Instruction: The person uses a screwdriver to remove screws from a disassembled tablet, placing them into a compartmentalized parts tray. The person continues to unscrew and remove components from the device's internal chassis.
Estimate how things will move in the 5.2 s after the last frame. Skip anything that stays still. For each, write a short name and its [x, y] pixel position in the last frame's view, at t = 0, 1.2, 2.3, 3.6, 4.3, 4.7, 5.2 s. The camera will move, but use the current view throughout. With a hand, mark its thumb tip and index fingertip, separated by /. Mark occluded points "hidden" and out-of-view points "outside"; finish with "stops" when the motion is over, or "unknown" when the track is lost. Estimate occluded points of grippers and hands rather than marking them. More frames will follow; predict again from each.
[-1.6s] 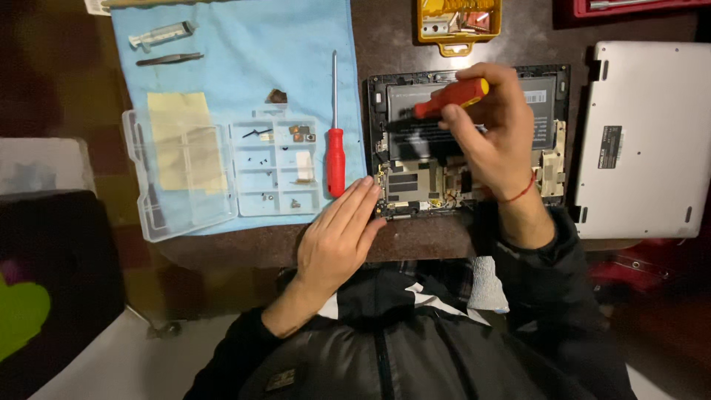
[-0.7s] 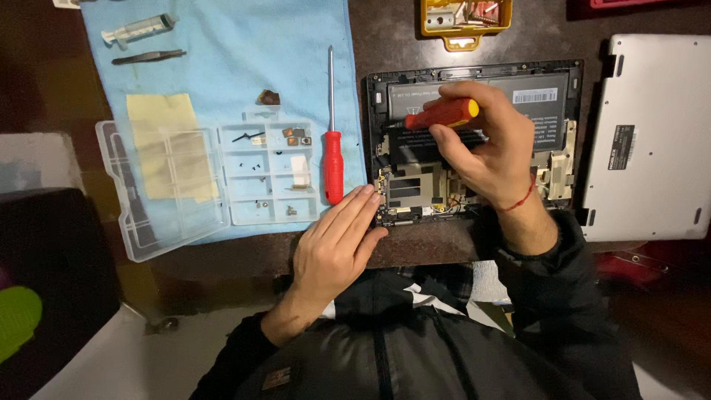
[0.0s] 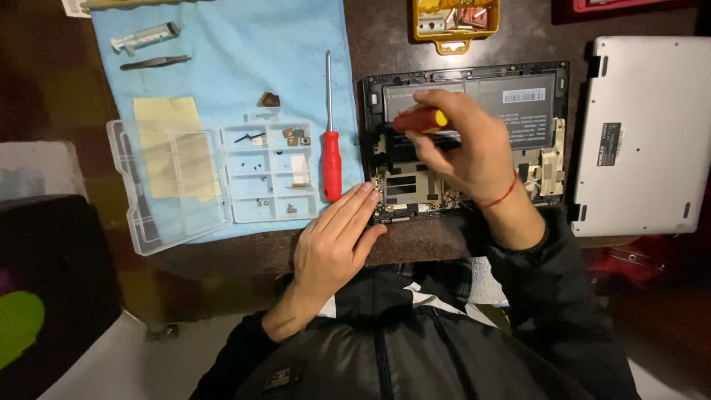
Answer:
red and yellow screwdriver: [418, 120] [399, 137] [411, 119] [470, 83] [486, 78] stops
left hand: [389, 224]/[380, 192] [384, 225]/[380, 201] [384, 224]/[382, 199] [377, 141]/[381, 135] [368, 138]/[376, 138] [366, 136]/[378, 133] [377, 131]/[379, 125]
right hand: [411, 129]/[418, 94] [405, 139]/[385, 131] [410, 120]/[414, 91] [463, 86]/[492, 55] [483, 75]/[512, 47] [477, 79]/[508, 49] [478, 80]/[508, 49]

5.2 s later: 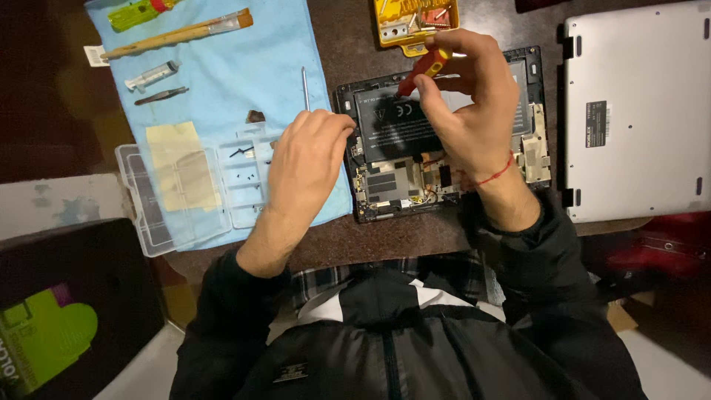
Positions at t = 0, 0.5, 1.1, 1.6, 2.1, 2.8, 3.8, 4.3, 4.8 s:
red and yellow screwdriver: [421, 72] [387, 96] [389, 94] [386, 97] [376, 109] [354, 124] [342, 134] [341, 133] [347, 124]
left hand: [348, 132]/[350, 127] [345, 139]/[353, 134] [344, 141]/[353, 133] [345, 141]/[353, 134] [346, 138]/[344, 145] [340, 149]/[334, 164] [345, 155]/[341, 153] [346, 151]/[342, 154] [341, 152]/[337, 160]
right hand: [421, 73]/[438, 41] [389, 98]/[395, 65] [391, 94]/[397, 64] [390, 98]/[394, 65] [376, 112]/[376, 80] [357, 126]/[328, 104] [348, 129]/[321, 122] [349, 134]/[326, 121] [351, 125]/[337, 110]

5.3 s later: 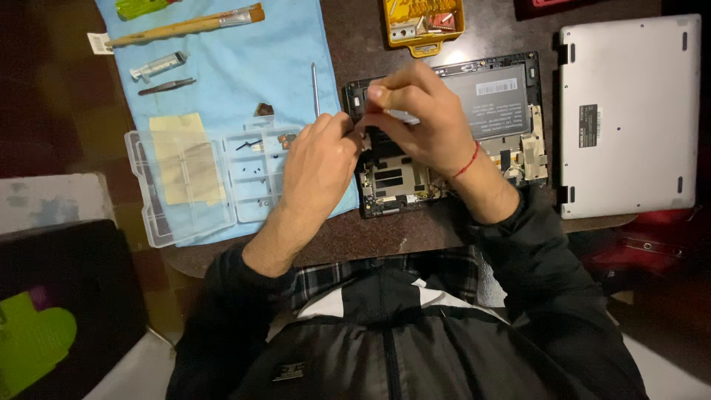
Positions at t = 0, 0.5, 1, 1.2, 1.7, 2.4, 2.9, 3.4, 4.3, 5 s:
red and yellow screwdriver: [372, 109] [375, 104] [365, 116] [357, 116] [356, 124] [382, 99] [422, 60] [437, 55] [388, 92] [383, 101]
left hand: [350, 148]/[350, 146] [351, 147]/[352, 143] [347, 151]/[350, 151] [353, 147]/[349, 155] [351, 150]/[346, 155] [350, 138]/[343, 147] [332, 123]/[339, 112] [356, 137]/[365, 125] [349, 133]/[357, 125] [351, 135]/[345, 148]
right hand: [367, 113]/[373, 95] [375, 111]/[377, 85] [375, 117]/[361, 106] [354, 126]/[345, 119] [358, 130]/[345, 113] [374, 111]/[386, 79] [428, 57]/[444, 28] [444, 47]/[464, 22] [392, 93]/[394, 71] [393, 101]/[389, 82]

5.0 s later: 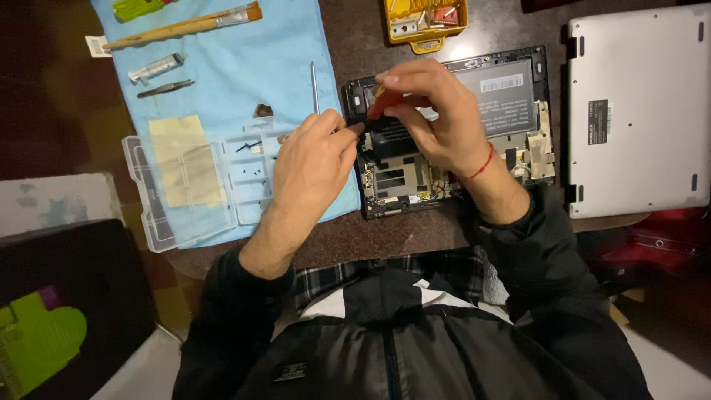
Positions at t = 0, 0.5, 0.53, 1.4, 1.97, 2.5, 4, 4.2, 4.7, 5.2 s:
red and yellow screwdriver: [382, 102] [365, 117] [363, 117] [372, 117] [366, 119] [360, 127] [371, 108] [370, 114] [365, 118] [377, 107]
left hand: [351, 136]/[346, 149] [358, 144]/[349, 155] [357, 144]/[350, 154] [352, 147]/[354, 145] [352, 148]/[344, 157] [355, 143]/[354, 137] [351, 145]/[353, 142] [348, 146]/[349, 148] [350, 150]/[349, 147] [338, 137]/[331, 149]
right hand: [392, 101]/[387, 83] [362, 135]/[355, 115] [360, 133]/[353, 115] [362, 134]/[373, 108] [360, 126]/[362, 111] [364, 124]/[353, 120] [364, 119]/[372, 96] [379, 110]/[370, 98] [363, 126]/[365, 110] [373, 114]/[376, 93]

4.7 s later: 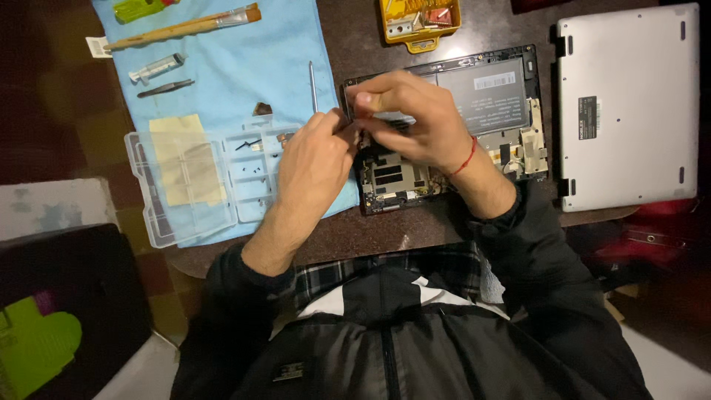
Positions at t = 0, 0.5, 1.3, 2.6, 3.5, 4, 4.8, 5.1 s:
red and yellow screwdriver: [362, 112] [374, 101] [368, 106] stops
left hand: [347, 146]/[346, 144] [335, 133]/[329, 146] [342, 146]/[335, 152] [344, 141]/[353, 135] [333, 133]/[335, 131] [339, 143]/[346, 133] [335, 145]/[350, 131] [341, 143]/[353, 130]
right hand: [360, 120]/[362, 104] [370, 109]/[372, 86] [359, 122]/[369, 95] [358, 109]/[372, 89] [358, 118]/[372, 94] [361, 121]/[377, 95] [368, 115]/[377, 97] [362, 117]/[382, 99]

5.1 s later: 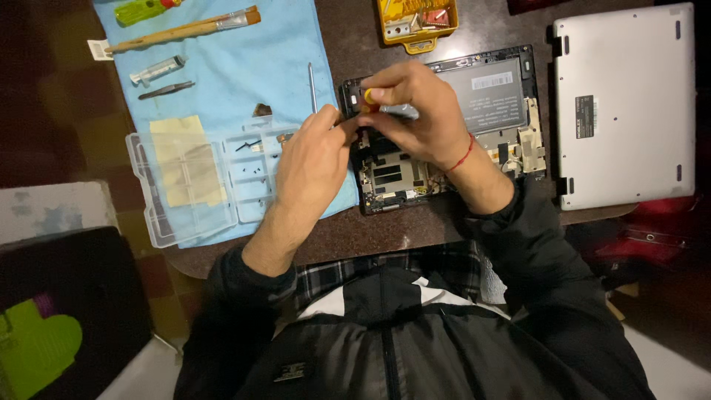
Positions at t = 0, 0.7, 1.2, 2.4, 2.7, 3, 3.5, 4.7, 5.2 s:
red and yellow screwdriver: [369, 104] [364, 109] [365, 105] [442, 50] [445, 48] [442, 50] [439, 49] [451, 43] [438, 43]
small metal bracket: [362, 140] [362, 140] [362, 140] [362, 140] [362, 140] [362, 140] hidden [372, 122] [346, 111]
left hand: [340, 143]/[352, 129] [331, 142]/[355, 114] [334, 142]/[350, 127] [351, 136]/[364, 119] [350, 137]/[360, 124] [362, 119]/[362, 115] [363, 112]/[360, 115] [365, 131]/[361, 127] [340, 110]/[343, 107]
right hand: [361, 116]/[380, 98] [369, 114]/[351, 95] [358, 116]/[359, 90] [433, 50]/[455, 15] [436, 47]/[458, 13] [434, 48]/[457, 15] [431, 49]/[453, 17] [445, 40]/[469, 14] [437, 48]/[457, 26]

